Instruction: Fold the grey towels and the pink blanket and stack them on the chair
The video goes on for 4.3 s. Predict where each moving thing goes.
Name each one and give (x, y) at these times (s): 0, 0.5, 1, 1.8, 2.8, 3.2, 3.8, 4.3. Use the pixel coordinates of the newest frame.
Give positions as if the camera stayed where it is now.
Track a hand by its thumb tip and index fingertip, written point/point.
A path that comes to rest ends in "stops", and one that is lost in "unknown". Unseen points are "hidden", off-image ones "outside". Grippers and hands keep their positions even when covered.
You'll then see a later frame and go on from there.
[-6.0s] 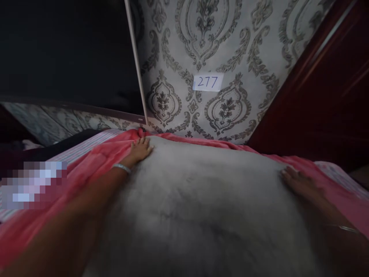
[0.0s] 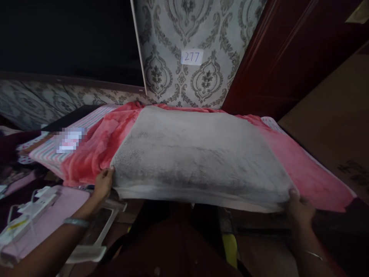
grey plush towel: (196, 152) (196, 150) (192, 146) (188, 144) (189, 148) (201, 153) (200, 152) (188, 148)
right hand: (290, 191)/(286, 194) (289, 193)/(282, 195) (262, 171)/(262, 164) (233, 158)/(234, 150) (197, 159)/(198, 150) (205, 161)/(206, 153) (188, 157)/(189, 149) (204, 156)/(204, 148)

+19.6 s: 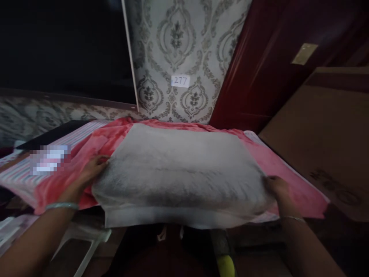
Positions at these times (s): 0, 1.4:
left hand: (108, 162)/(109, 160) (119, 164)/(116, 160)

